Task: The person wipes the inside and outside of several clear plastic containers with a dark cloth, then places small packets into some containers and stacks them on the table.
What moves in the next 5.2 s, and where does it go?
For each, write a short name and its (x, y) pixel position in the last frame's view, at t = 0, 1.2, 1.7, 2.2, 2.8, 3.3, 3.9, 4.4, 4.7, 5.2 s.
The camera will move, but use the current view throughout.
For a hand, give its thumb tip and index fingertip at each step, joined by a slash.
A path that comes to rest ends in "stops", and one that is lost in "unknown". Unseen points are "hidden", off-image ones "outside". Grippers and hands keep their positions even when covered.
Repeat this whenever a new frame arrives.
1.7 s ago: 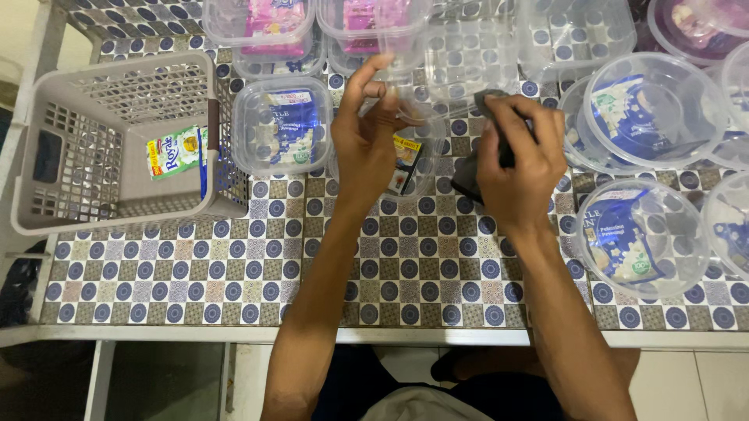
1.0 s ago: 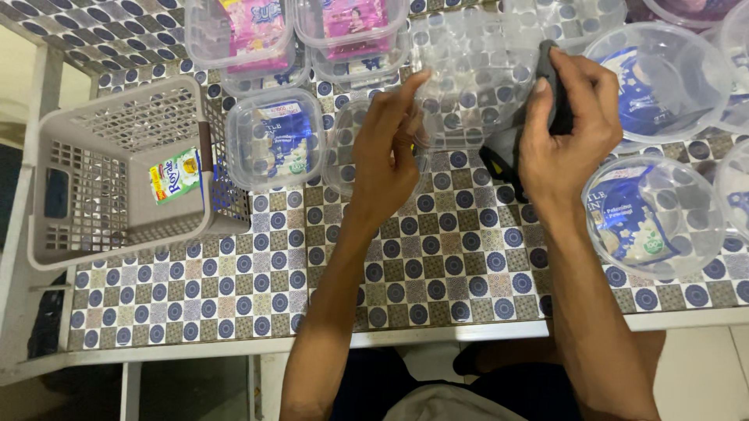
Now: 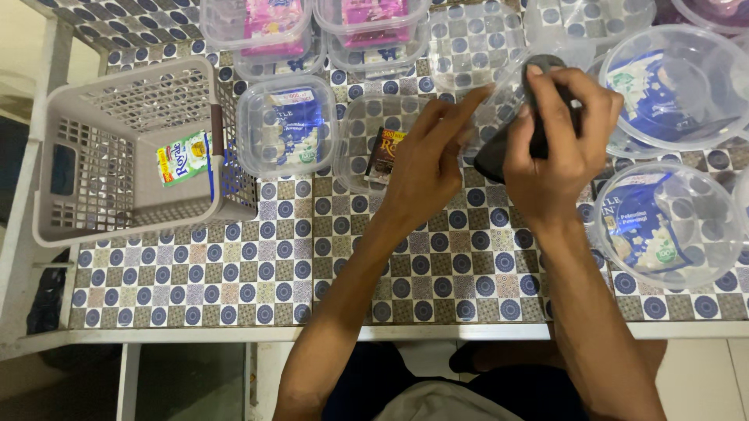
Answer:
dark grey cloth: (521, 126) (472, 156) (492, 151) (476, 155) (489, 147) (512, 135) (541, 127) (507, 140) (468, 155) (492, 144)
clear square plastic lid: (517, 94) (491, 48) (463, 51) (487, 58) (516, 57) (530, 72) (513, 76) (469, 63) (476, 40) (495, 41)
left hand: (449, 140)/(480, 91) (450, 116)/(434, 70) (422, 98)/(397, 54) (445, 108)/(425, 65) (455, 118)/(454, 72) (442, 130)/(468, 83) (437, 119)/(449, 78) (417, 101)/(403, 65) (427, 105)/(414, 68) (428, 109)/(425, 67)
right hand: (531, 109)/(534, 74) (474, 134)/(465, 111) (504, 120)/(500, 92) (481, 136)/(477, 107) (497, 120)/(493, 94) (528, 106)/(531, 76) (561, 93)/(571, 65) (515, 112)/(520, 86) (476, 134)/(474, 101) (500, 119)/(505, 87)

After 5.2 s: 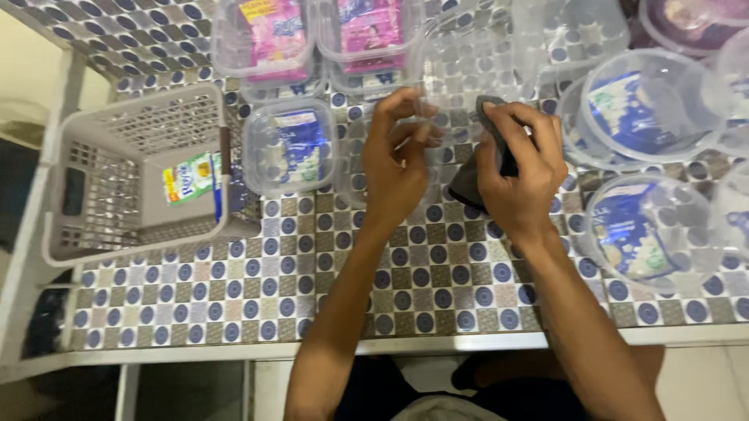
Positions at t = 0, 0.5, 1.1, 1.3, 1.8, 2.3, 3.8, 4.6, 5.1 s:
dark grey cloth: (482, 161) (509, 144) (470, 156) (470, 161) (499, 148) (495, 148) (491, 150) (501, 149) (486, 157)
clear square plastic lid: (480, 68) (492, 88) (474, 66) (467, 74) (474, 91) (495, 90) (489, 82) (457, 75) (478, 87)
left hand: (420, 131)/(416, 92) (427, 146)/(434, 103) (419, 130)/(416, 94) (416, 131)/(407, 96) (416, 137)/(414, 99) (424, 151)/(436, 106) (423, 151)/(431, 103) (401, 129)/(394, 89) (430, 148)/(428, 99)
right hand: (489, 138)/(491, 109) (519, 118)/(528, 89) (472, 151)/(467, 120) (475, 152)/(468, 117) (511, 134)/(510, 100) (502, 136)/(500, 104) (494, 139)/(489, 109) (502, 137)/(496, 106) (478, 145)/(473, 120)

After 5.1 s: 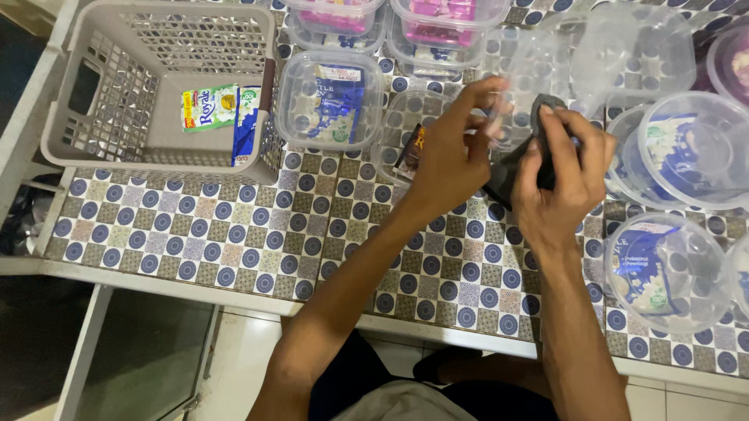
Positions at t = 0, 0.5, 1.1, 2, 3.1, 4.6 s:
dark grey cloth: (524, 158) (570, 146) (527, 170) (540, 184) stops
clear square plastic lid: (559, 80) (577, 98) (483, 77) (444, 136) (460, 156) (460, 156)
clear square container with dark packet: (425, 143) (425, 143) (425, 143) (439, 146) (458, 156) (457, 165)
left hand: (485, 133)/(502, 80) (490, 141)/(525, 94) (419, 93)/(427, 57) (392, 99)/(382, 106) (411, 126)/(415, 86) (358, 142)/(351, 110)
right hand: (539, 142)/(546, 114) (603, 134)/(615, 98) (569, 132)/(570, 115) (488, 148)/(502, 115) (523, 142)/(516, 111) (514, 179)/(512, 178)

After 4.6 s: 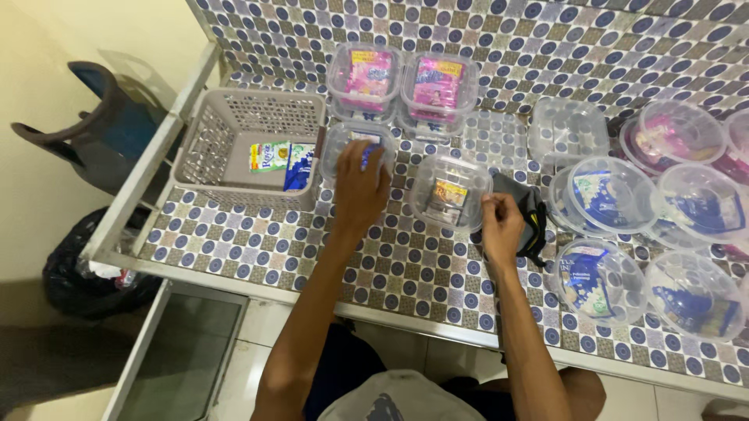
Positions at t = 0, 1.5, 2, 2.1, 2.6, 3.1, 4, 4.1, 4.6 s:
dark grey cloth: (520, 213) (520, 213) (520, 213) (520, 213) (502, 217) (522, 217) (524, 207) stops
clear square plastic lid: (452, 192) (358, 154) (353, 151) (354, 154) (366, 151) stops
clear square container with dark packet: (449, 196) (359, 160) (354, 158) (355, 161) (367, 158) stops
left hand: (384, 168)/(380, 148) (341, 190)/(311, 167) (346, 191)/(314, 169) (346, 191)/(314, 169) (358, 225)/(333, 202) (497, 200)/(497, 190) (555, 129)/(540, 124) (552, 128)/(539, 124) (549, 125)/(539, 123)
right hand: (487, 199)/(487, 200) (388, 156)/(385, 171) (382, 151)/(379, 165) (383, 156)/(380, 169) (473, 201)/(490, 183) (518, 222)/(534, 202) (532, 222)/(542, 201) stops

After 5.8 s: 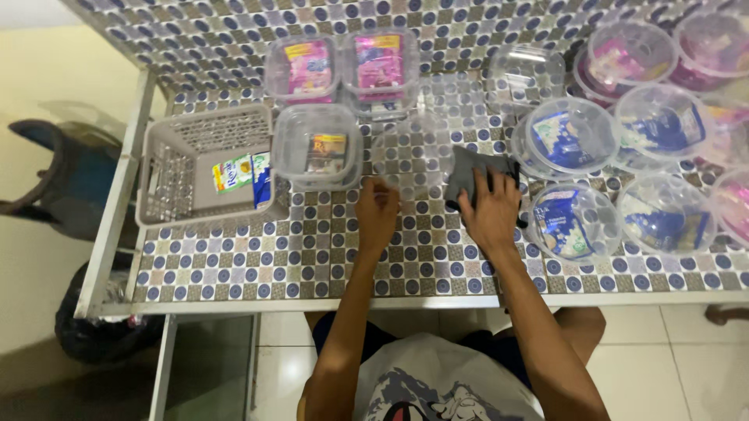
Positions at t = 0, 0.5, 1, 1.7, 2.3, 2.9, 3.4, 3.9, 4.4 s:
dark grey cloth: (477, 178) (467, 199) (448, 187) (440, 175) (413, 195) (409, 190) (438, 185) (445, 180) (445, 153)
clear square plastic lid: (412, 154) (414, 153) (421, 155) (429, 160) (430, 157) (431, 161) (432, 166) (428, 163) (421, 156)
left hand: (395, 190)/(388, 188) (395, 189)/(385, 186) (397, 186)/(389, 183) (401, 189)/(394, 182) (394, 189)/(393, 164) (393, 192)/(390, 166) (395, 188)/(389, 169) (395, 190)/(390, 170) (397, 191)/(398, 175)
right hand: (461, 192)/(477, 168) (466, 205)/(481, 187) (450, 198)/(452, 173) (425, 188)/(425, 162) (408, 192)/(404, 171) (409, 195)/(403, 175) (433, 198)/(436, 179) (442, 192)/(441, 172) (439, 158)/(427, 144)

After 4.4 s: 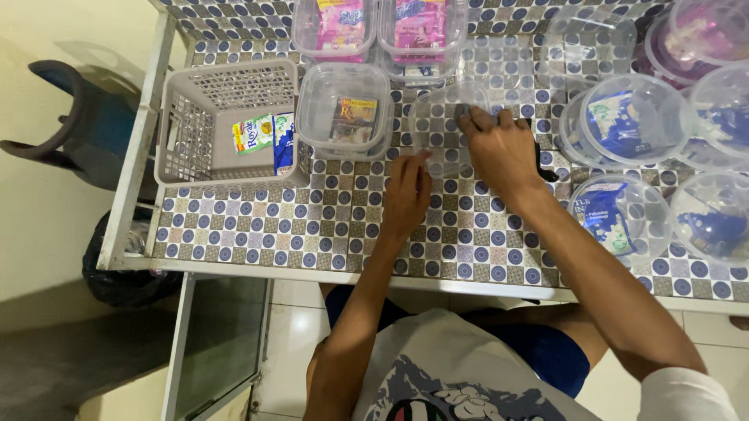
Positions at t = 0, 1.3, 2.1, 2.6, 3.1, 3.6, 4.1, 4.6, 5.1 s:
dark grey cloth: (486, 131) (449, 163) (455, 151) (441, 177) (474, 170) (484, 126) (490, 148) (497, 178) (466, 204)
clear square plastic lid: (452, 126) (462, 130) (470, 135) (469, 133) (468, 143) (464, 151) (464, 164) (481, 177) (466, 159)
left hand: (425, 172)/(428, 154) (422, 162)/(421, 144) (417, 172)/(421, 138) (412, 177)/(419, 139) (425, 171)/(416, 140) (420, 176)/(419, 139) (427, 180)/(429, 143) (441, 191)/(438, 175) (445, 180)/(447, 157)
right hand: (477, 137)/(464, 119) (448, 169)/(444, 148) (463, 122)/(452, 114) (433, 160)/(431, 142) (473, 177)/(465, 171) (463, 154)/(454, 147) (487, 171)/(460, 147) (487, 189)/(475, 173) (456, 190)/(443, 170)

